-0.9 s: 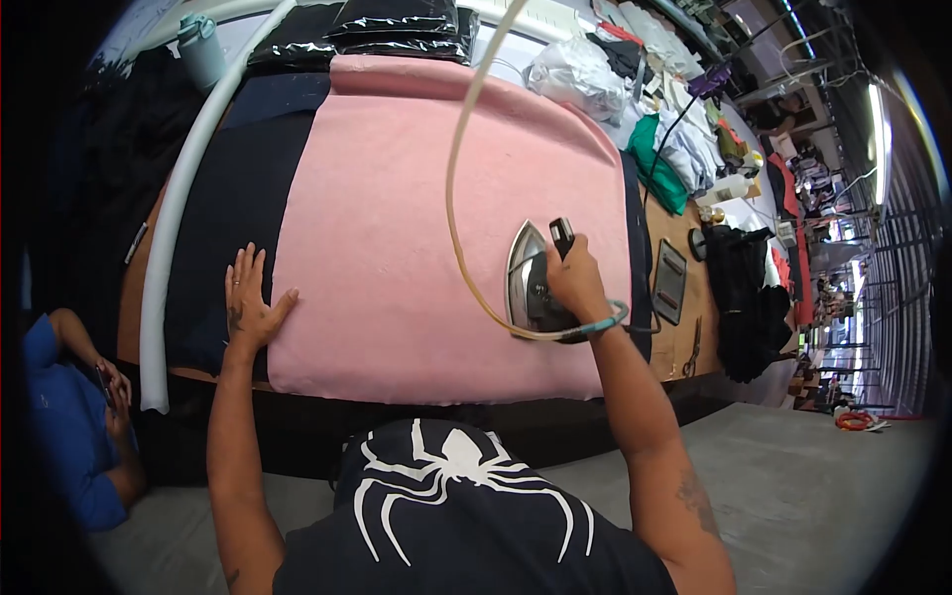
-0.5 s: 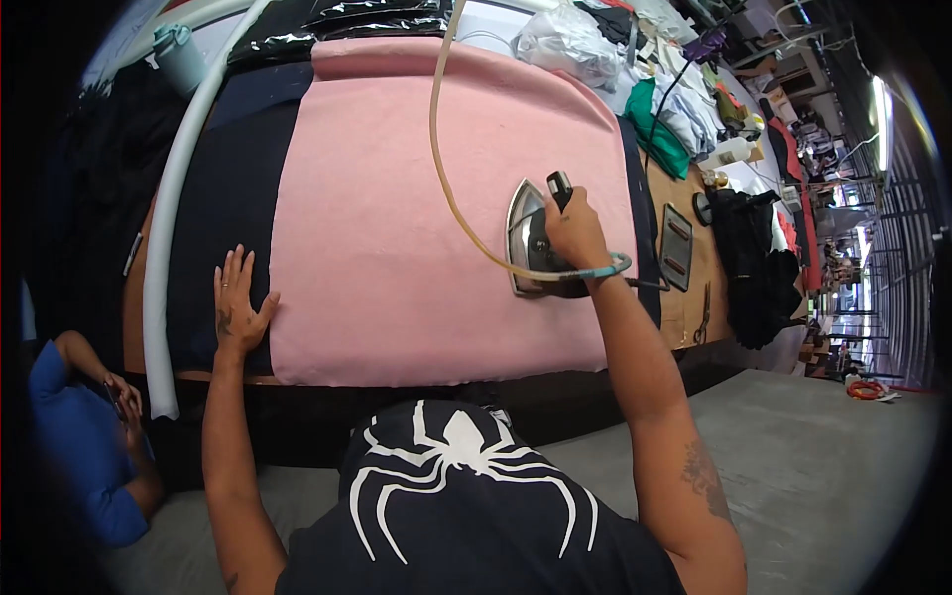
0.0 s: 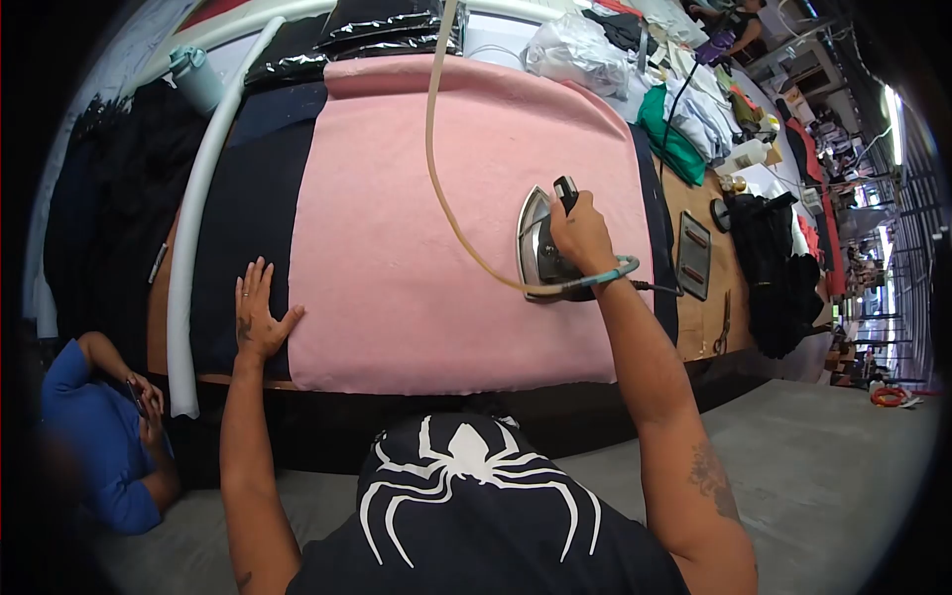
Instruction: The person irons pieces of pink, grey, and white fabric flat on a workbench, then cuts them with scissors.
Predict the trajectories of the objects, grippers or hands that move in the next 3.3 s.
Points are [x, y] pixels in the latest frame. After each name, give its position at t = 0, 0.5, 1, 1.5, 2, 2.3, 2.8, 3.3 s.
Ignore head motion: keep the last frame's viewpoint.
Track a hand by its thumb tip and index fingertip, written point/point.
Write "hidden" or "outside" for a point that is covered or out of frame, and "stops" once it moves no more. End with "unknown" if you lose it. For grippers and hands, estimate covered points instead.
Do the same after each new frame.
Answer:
steam iron with black handle: [550, 247] [549, 244] [547, 240] [529, 282] [516, 235] stops
right hand: [553, 199]/[576, 207] [552, 180]/[571, 200] [554, 180]/[576, 196] [536, 225]/[559, 240] [523, 173]/[545, 193] [522, 182]/[543, 197] [527, 170]/[545, 195] [527, 169]/[543, 193]

